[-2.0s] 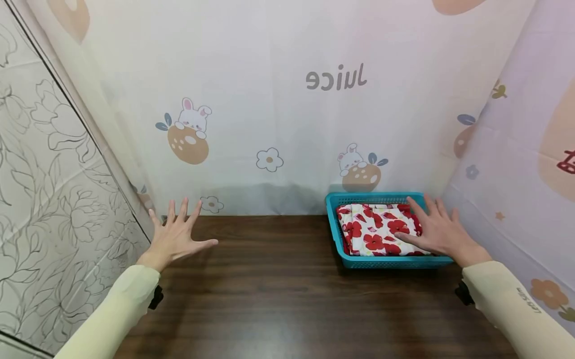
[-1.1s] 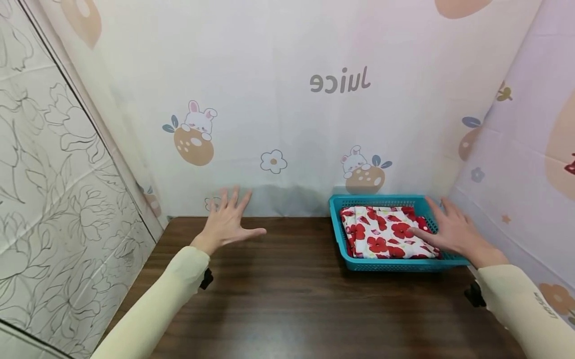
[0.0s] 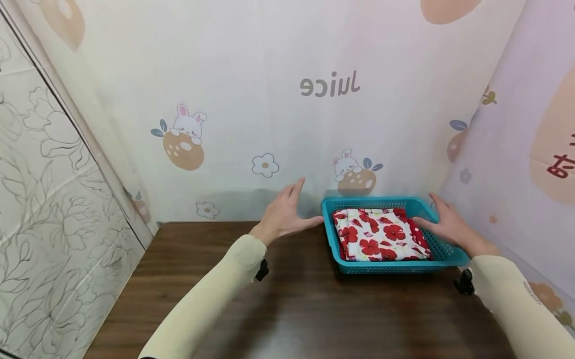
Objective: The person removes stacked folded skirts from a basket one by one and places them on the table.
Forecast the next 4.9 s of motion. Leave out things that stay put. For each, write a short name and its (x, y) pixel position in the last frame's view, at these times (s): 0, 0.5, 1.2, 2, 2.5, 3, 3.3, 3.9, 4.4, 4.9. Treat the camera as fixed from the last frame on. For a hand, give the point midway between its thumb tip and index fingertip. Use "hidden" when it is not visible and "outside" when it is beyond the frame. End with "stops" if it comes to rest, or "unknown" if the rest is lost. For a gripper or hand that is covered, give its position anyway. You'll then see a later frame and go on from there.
left hand: (322, 196) (345, 191) (362, 192) (380, 218) (378, 224) (370, 224) (370, 226) (379, 232) (383, 240) (379, 245)
right hand: (432, 205) (439, 200) (430, 202) (427, 219) (423, 225) (418, 229) (417, 233) (415, 233) (409, 235) (410, 236)

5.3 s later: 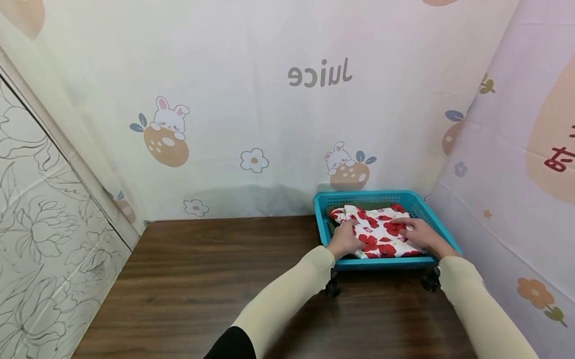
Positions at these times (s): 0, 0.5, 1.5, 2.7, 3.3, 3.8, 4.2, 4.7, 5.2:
white skirt with red flowers: (375, 231) (377, 227) (372, 225) (333, 220) (300, 222) (279, 221) (265, 226) (256, 233) (244, 239)
left hand: (373, 235) (374, 228) (366, 217) (325, 215) (294, 211) (272, 212) (258, 217) (249, 220) (238, 227)
right hand: (406, 230) (409, 223) (403, 222) (359, 205) (327, 212) (304, 211) (290, 217) (280, 222) (267, 231)

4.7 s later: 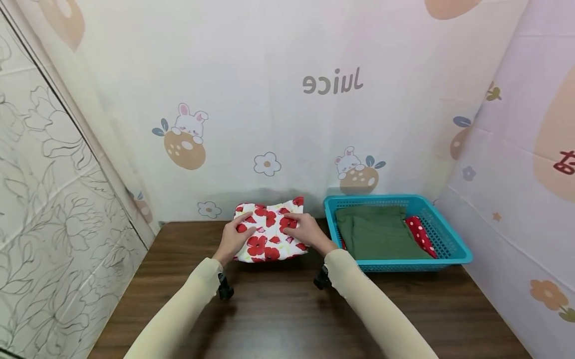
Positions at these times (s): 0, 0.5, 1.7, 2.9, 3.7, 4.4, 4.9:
white skirt with red flowers: (270, 232) (258, 238) (237, 246) (229, 247) stops
left hand: (262, 221) (251, 227) (232, 236) (221, 241) (218, 245) (218, 243) (234, 236)
right hand: (292, 223) (279, 232) (260, 239) (251, 247) (254, 249) (261, 243) (269, 234)

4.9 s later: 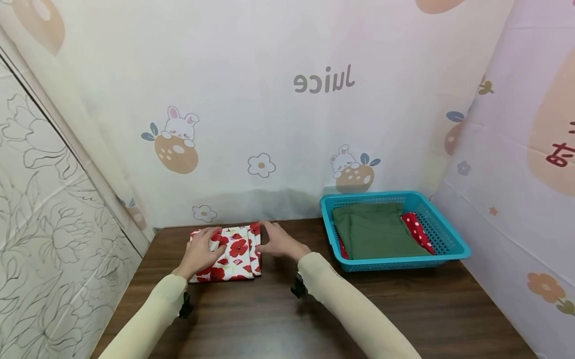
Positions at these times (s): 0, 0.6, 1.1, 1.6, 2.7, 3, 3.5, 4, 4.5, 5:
left hand: (230, 240) (261, 233) (281, 224) (303, 224) (365, 209) (375, 203) (383, 210) (380, 215) (374, 221) (373, 224)
right hand: (265, 236) (281, 225) (312, 223) (348, 225) (404, 210) (412, 202) (414, 206) (409, 213) (407, 220) (406, 223)

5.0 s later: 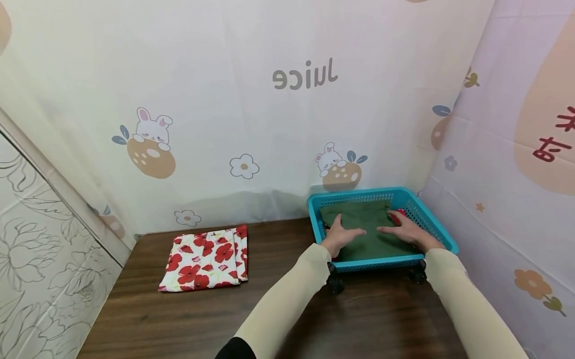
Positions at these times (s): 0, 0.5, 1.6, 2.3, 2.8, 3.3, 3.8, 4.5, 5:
olive green folded skirt: (364, 230) (364, 230) (366, 230) (364, 226) (357, 217) (342, 211) (313, 219) (273, 235) (272, 251)
left hand: (362, 223) (368, 230) (364, 228) (362, 219) (354, 210) (335, 204) (304, 215) (267, 233) (269, 244)
right hand: (395, 220) (394, 224) (387, 227) (387, 218) (379, 211) (366, 202) (336, 209) (296, 224) (292, 240)

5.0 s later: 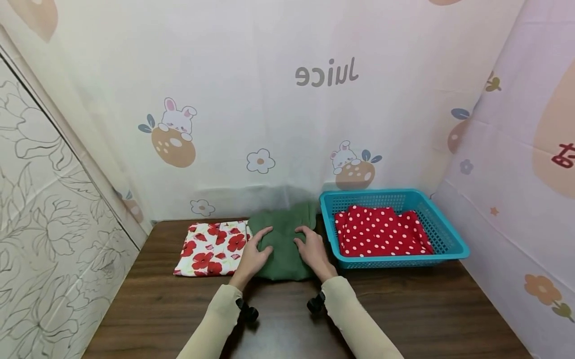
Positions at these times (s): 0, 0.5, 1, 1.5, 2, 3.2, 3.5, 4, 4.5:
left hand: (280, 237) (290, 236) (288, 237) (277, 238) (275, 240) (272, 213) (276, 200) (305, 199) (338, 199)
right hand: (302, 235) (312, 235) (313, 236) (304, 236) (309, 239) (290, 223) (301, 210) (334, 197) (366, 191)

